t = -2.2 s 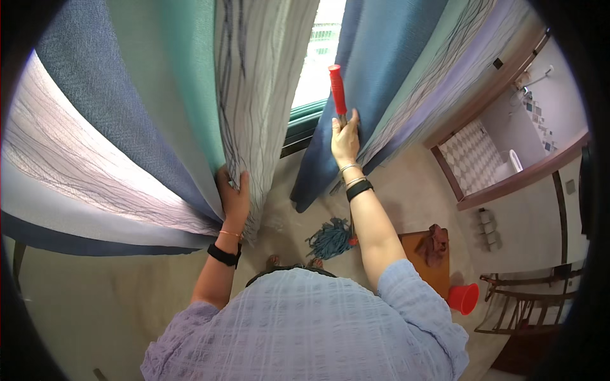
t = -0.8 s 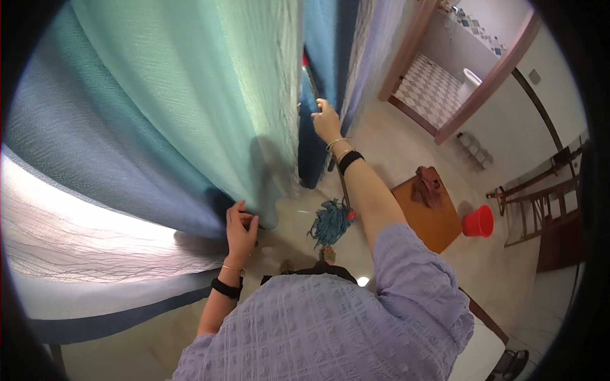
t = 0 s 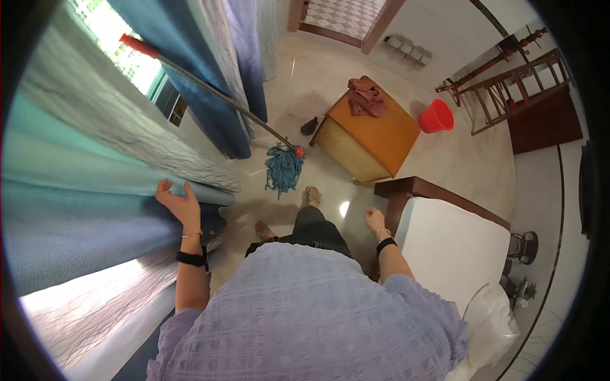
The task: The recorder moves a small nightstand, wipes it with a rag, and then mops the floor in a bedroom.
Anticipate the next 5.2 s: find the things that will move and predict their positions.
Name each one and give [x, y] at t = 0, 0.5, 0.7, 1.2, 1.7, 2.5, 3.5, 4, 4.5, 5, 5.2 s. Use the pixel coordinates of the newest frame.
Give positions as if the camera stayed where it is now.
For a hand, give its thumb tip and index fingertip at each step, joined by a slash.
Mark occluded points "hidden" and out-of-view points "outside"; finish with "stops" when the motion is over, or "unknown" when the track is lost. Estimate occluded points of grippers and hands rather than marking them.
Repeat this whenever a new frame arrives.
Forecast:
reddish-brown rag: [366, 98] [366, 98] [365, 98] [420, 178] [439, 212] stops
small wooden nightstand: [367, 131] [367, 131] [367, 131] [367, 131] [378, 127] [373, 127] [366, 161] [331, 233] [292, 276] [288, 281] [287, 286]
left hand: [186, 184]/[166, 181] [234, 180]/[221, 172] [300, 181]/[295, 166] [326, 139]/[326, 130] [348, 105]/[336, 104] [349, 105]/[333, 107] [339, 167]/[324, 182] [314, 280]/[316, 285] [272, 305]/[278, 310] [267, 305]/[272, 309] [288, 308]/[290, 321]
right hand: [364, 213]/[365, 210] [362, 139]/[369, 123] [355, 106]/[363, 91] [416, 183]/[421, 180] [410, 152]/[411, 162] [412, 153]/[408, 163] [421, 153]/[411, 159] [378, 168]/[366, 175] [318, 209]/[314, 215] [313, 223]/[314, 221] [318, 225]/[321, 221]

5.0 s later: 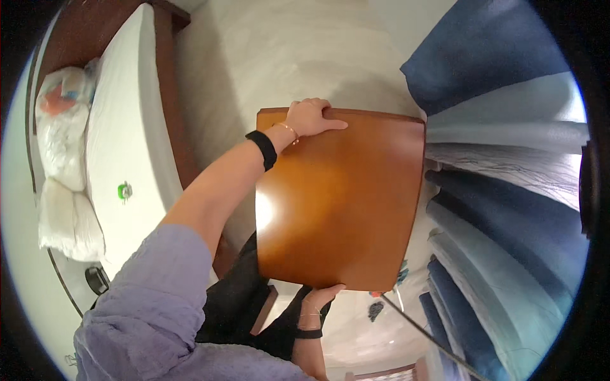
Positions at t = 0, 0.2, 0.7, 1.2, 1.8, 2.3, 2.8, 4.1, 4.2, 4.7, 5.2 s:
small wooden nightstand: [338, 198] [338, 197] [330, 190] [294, 150] [286, 128] [247, 78] [216, 22] outside stops
left hand: [345, 131]/[325, 118] [311, 155]/[292, 132] [297, 250]/[306, 253] [234, 177]/[238, 184] [256, 205]/[259, 211] [199, 142]/[203, 159] [170, 61]/[171, 82] [153, 15]/[154, 28] [153, 14]/[154, 27] [153, 12]/[156, 23] [155, 14]/[156, 28]
right hand: [346, 284]/[341, 272] [339, 288]/[337, 289] [388, 247]/[391, 244] [329, 242]/[334, 230] [375, 120]/[392, 109] [324, 74]/[345, 80] [267, 3]/[291, 11] outside outside outside outside

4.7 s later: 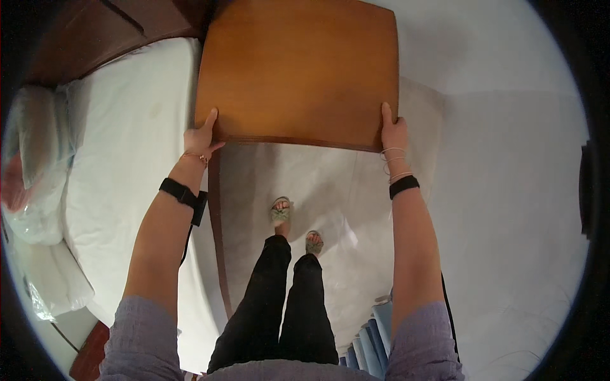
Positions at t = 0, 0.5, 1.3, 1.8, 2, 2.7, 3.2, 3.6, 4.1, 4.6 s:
reddish-brown rag: [217, 380] [217, 380] [217, 380] [217, 380] [217, 380] [217, 380] [215, 372] [227, 365] [271, 356] [325, 289]
left hand: [215, 109]/[210, 124] [216, 115]/[206, 129] [263, 324]/[256, 319] [276, 329]/[272, 325] [275, 338]/[271, 333] [289, 359]/[288, 360] [222, 363]/[218, 367] [244, 362]/[238, 358] [271, 346]/[265, 338] [242, 297]/[238, 291]
right hand: [383, 103]/[393, 120] [381, 113]/[399, 119] [382, 293]/[386, 291] [384, 281]/[388, 279] [382, 285]/[386, 281] [281, 304]/[285, 301] [282, 340]/[284, 336] [259, 361]/[257, 353] [283, 341]/[287, 328] [337, 264]/[372, 236]

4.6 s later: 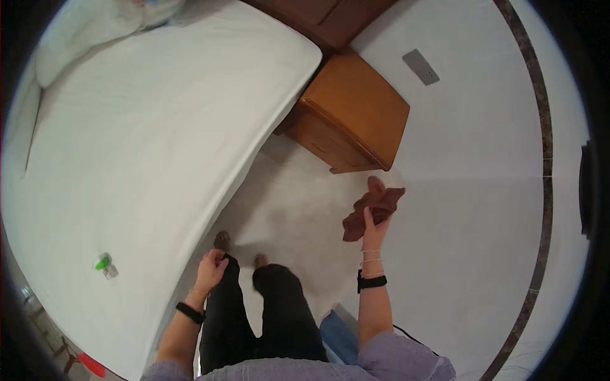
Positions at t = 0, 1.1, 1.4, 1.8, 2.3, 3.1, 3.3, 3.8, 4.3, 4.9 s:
reddish-brown rag: [372, 210] [389, 172] [389, 172] [389, 172] [389, 172] [389, 172] [389, 172] [389, 172] [374, 175] [300, 107]
small wooden nightstand: [348, 112] [343, 116] [355, 136] [354, 148] [347, 146] stops
white mattress: [143, 171] [143, 171] [143, 171] [143, 171] [143, 171] [232, 69] [236, 59] [222, 66] stops
left hand: [226, 261]/[221, 254] [314, 104]/[291, 95] [332, 133]/[312, 117] [276, 135]/[274, 133] [240, 162]/[237, 160] [226, 186]/[227, 183] [211, 182]/[214, 180] [225, 174]/[227, 171] [219, 160]/[213, 160] [222, 165]/[221, 169]
right hand: [368, 208]/[385, 200] [386, 153]/[381, 162] [399, 180]/[392, 185] [397, 177]/[407, 178] [346, 145]/[349, 143] [265, 108]/[253, 123] [266, 102]/[258, 115] [307, 113]/[306, 112] [379, 165]/[380, 154] [288, 109]/[294, 107]

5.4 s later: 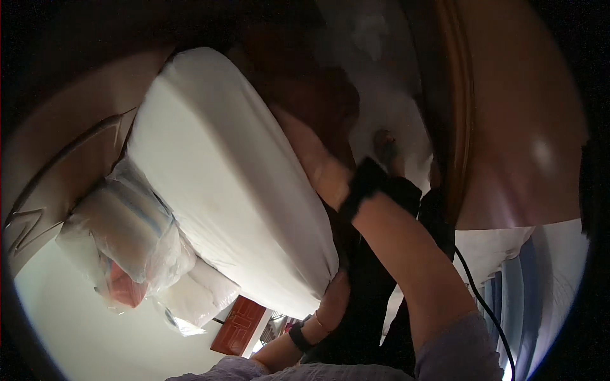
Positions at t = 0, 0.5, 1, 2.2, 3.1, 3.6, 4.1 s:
reddish-brown rag: [315, 100] [330, 160] [313, 71] [366, 218] [380, 251] [386, 279] [386, 269]
white mattress: [234, 186] [232, 186] [241, 177] [286, 254] [300, 265] [315, 262] [319, 278]
left hand: [346, 281]/[347, 271] [338, 281]/[338, 272] [348, 276]/[354, 271] [353, 262]/[347, 260] [375, 296]/[375, 288] [375, 301]/[373, 296] [372, 311]/[372, 310]
right hand: [278, 113]/[264, 110] [285, 187]/[282, 177] [265, 102]/[252, 77] [344, 245]/[335, 236] [357, 254]/[348, 243] [352, 274]/[347, 257] [365, 270]/[357, 265]

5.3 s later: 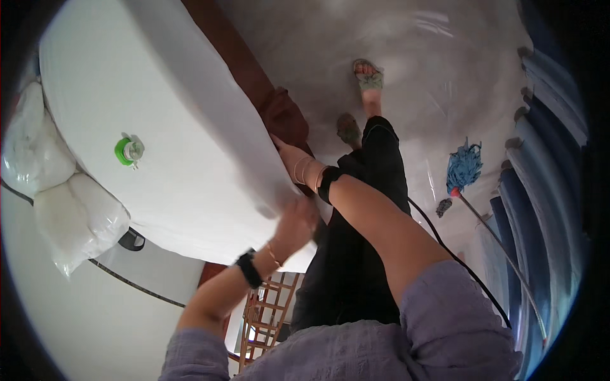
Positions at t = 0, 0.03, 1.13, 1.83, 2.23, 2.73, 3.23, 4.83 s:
reddish-brown rag: [284, 119] [279, 120] [302, 161] [340, 218] [352, 228] [375, 240] [382, 231] [398, 214]
white mattress: [167, 138] [167, 138] [221, 212] [234, 218] [230, 215] [231, 211] [229, 203] [141, 226]
left hand: [308, 210]/[308, 202] [312, 221]/[312, 213] [326, 271]/[325, 269] [331, 258]/[323, 256] [334, 253]/[325, 252] [335, 245]/[327, 244] [333, 237]/[328, 232] [387, 224]/[381, 197]
right hand: [273, 173]/[256, 163] [272, 174]/[256, 163] [298, 197]/[289, 191] [338, 249]/[333, 246] [343, 252]/[341, 251] [394, 234]/[388, 218] [401, 235]/[398, 215] [429, 244]/[421, 223]

